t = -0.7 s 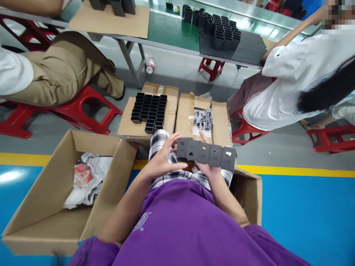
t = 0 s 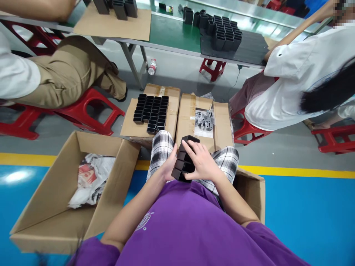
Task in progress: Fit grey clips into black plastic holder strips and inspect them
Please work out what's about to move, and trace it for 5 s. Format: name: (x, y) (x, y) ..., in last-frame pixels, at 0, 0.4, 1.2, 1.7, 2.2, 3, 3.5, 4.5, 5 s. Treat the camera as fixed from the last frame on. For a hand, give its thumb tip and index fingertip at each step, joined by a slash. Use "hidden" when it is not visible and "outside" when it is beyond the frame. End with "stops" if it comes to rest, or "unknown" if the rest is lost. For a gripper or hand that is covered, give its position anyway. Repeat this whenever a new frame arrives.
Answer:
stack of black plastic shells: (184, 160) (181, 177) (182, 181) (183, 182) stops
black plastic shell: (192, 141) (183, 152) (184, 157) (186, 157) (186, 158) (208, 141) (216, 144) (207, 146) (193, 159)
left hand: (179, 143)/(197, 154) (175, 144)/(193, 157) (176, 155)/(192, 169) (177, 157)/(196, 171) (180, 158)/(193, 174) (178, 160)/(193, 167) unknown
right hand: (184, 174)/(180, 142) (180, 190)/(170, 158) (180, 193)/(172, 161) (178, 198)/(173, 163) (195, 153)/(187, 143) (216, 145)/(206, 130) (203, 152)/(216, 129) (201, 157)/(203, 135) (198, 176)/(184, 152)

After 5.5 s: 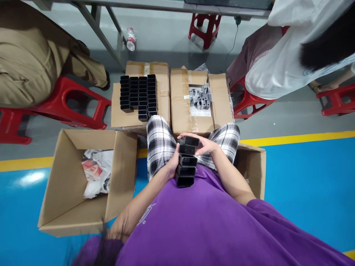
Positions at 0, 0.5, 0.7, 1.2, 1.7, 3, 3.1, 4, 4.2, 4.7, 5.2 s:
stack of black plastic shells: (186, 167) (187, 168) (187, 167) (186, 166) (185, 167) (185, 172) stops
black plastic shell: (191, 142) (190, 143) (190, 142) (188, 142) (186, 141) (188, 137) stops
pair of black plastic shells: hidden hidden hidden hidden (187, 155) (188, 152) (188, 153) (185, 149) stops
right hand: (196, 158)/(180, 135) (198, 161)/(181, 135) (198, 161)/(183, 136) (191, 159)/(184, 138) (187, 158)/(184, 148) (194, 139)/(189, 146) (194, 139)/(189, 146) (189, 142)/(187, 142) (188, 148)/(187, 142) (190, 162)/(186, 142) (188, 154)/(189, 142)

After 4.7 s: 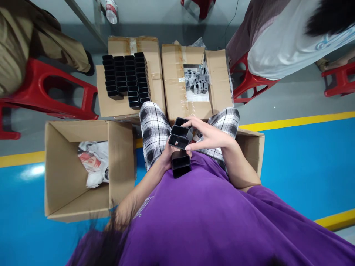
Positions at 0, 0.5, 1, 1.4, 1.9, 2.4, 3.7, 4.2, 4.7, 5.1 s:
stack of black plastic shells: (181, 164) (181, 163) (182, 163) (182, 164) (182, 164) (180, 162) (165, 161) stops
black plastic shell: (182, 122) (184, 122) (183, 122) (182, 123) (181, 126) (172, 129) (121, 102) (116, 101) (121, 97) (121, 97)
pair of black plastic shells: (180, 137) (182, 137) (182, 138) (182, 138) (183, 140) (180, 139) (123, 109) (118, 110) (121, 105) (121, 105)
left hand: (171, 135)/(185, 150) (172, 134)/(190, 148) (173, 134)/(190, 149) (173, 137)/(190, 144) (171, 132)/(193, 143) (170, 136)/(184, 146) (160, 144)/(165, 145) unknown
right hand: (186, 152)/(181, 130) (184, 143)/(184, 130) (182, 142)/(184, 131) (182, 146)/(183, 131) (185, 144)/(183, 133) (180, 143)/(174, 135) (124, 111)/(122, 105) (119, 112)/(117, 103) (126, 118)/(125, 117) (168, 161)/(164, 159)

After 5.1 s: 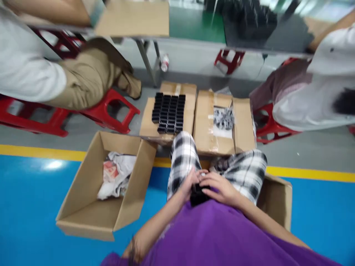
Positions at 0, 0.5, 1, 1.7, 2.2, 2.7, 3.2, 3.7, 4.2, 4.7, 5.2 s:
stack of black plastic shells: (199, 194) (209, 191) (228, 177) (242, 172) (243, 172) (242, 172) (238, 176) (190, 164) (148, 143) (153, 126) (152, 124)
left hand: (196, 165)/(207, 171) (203, 164)/(212, 171) (227, 193)/(224, 163) (246, 196)/(230, 156) (249, 199)/(231, 156) (246, 195)/(231, 154) (232, 187)/(229, 159) (194, 173)/(190, 154) (147, 145)/(149, 144) (153, 125)/(152, 124) (180, 144)/(180, 140)
right hand: (204, 192)/(200, 189) (213, 192)/(210, 191) (237, 180)/(235, 179) (259, 194)/(254, 158) (255, 195)/(256, 158) (254, 192)/(263, 171) (254, 195)/(261, 174) (193, 164)/(193, 164) (174, 149)/(172, 146) (182, 149)/(177, 145) (209, 138)/(210, 134)

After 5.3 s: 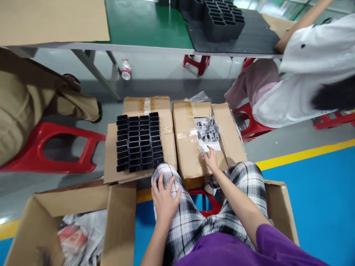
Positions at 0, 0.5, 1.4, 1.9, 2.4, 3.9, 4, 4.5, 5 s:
cardboard box of bagged parts: (207, 137) (207, 137) (207, 137) (201, 136) stops
black plastic shell: hidden hidden hidden (191, 136) (193, 137) (196, 140) (197, 140) (199, 144) (199, 144)
clear plastic bags: hidden hidden hidden hidden (193, 144) (189, 147) (188, 147) (189, 147) (192, 153)
left hand: (178, 187)/(175, 178) (175, 181)/(172, 175) (204, 154)/(200, 158) (177, 148)/(175, 145) (192, 141)/(189, 133) (190, 140)/(188, 144) (186, 144)/(186, 143) (192, 153)/(189, 151) (191, 135)/(193, 141)
right hand: (205, 154)/(206, 146) (208, 137)/(211, 133) (210, 141)/(208, 138) (195, 141)/(192, 139) (197, 134)/(196, 135) (196, 135)/(194, 140) (195, 140)/(197, 139) (197, 140)/(197, 140) (195, 142)/(196, 145)

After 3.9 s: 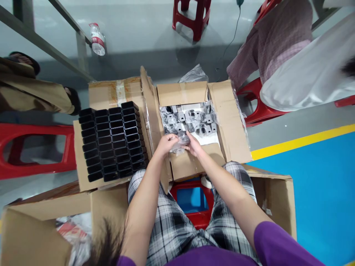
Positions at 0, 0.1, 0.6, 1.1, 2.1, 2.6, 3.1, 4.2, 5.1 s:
black plastic shell: hidden hidden (192, 136) (184, 136) (189, 134) (190, 134) (188, 138) stops
black plastic shell: hidden hidden hidden hidden hidden hidden hidden (180, 129) (193, 123)
clear plastic bags: (177, 145) (177, 145) (179, 143) (181, 153) (179, 149) (176, 147) (175, 147) (173, 155) (176, 145)
left hand: (177, 138)/(175, 142) (173, 141)/(174, 139) (182, 150)/(180, 147) (178, 131)/(182, 137) (180, 135)/(179, 137) (177, 131)/(177, 140) (177, 136)/(179, 139) (180, 144)/(177, 142) (180, 144)/(177, 142)
right hand: (186, 130)/(183, 135) (185, 135)/(188, 134) (188, 134)/(188, 133) (181, 142)/(184, 144) unknown

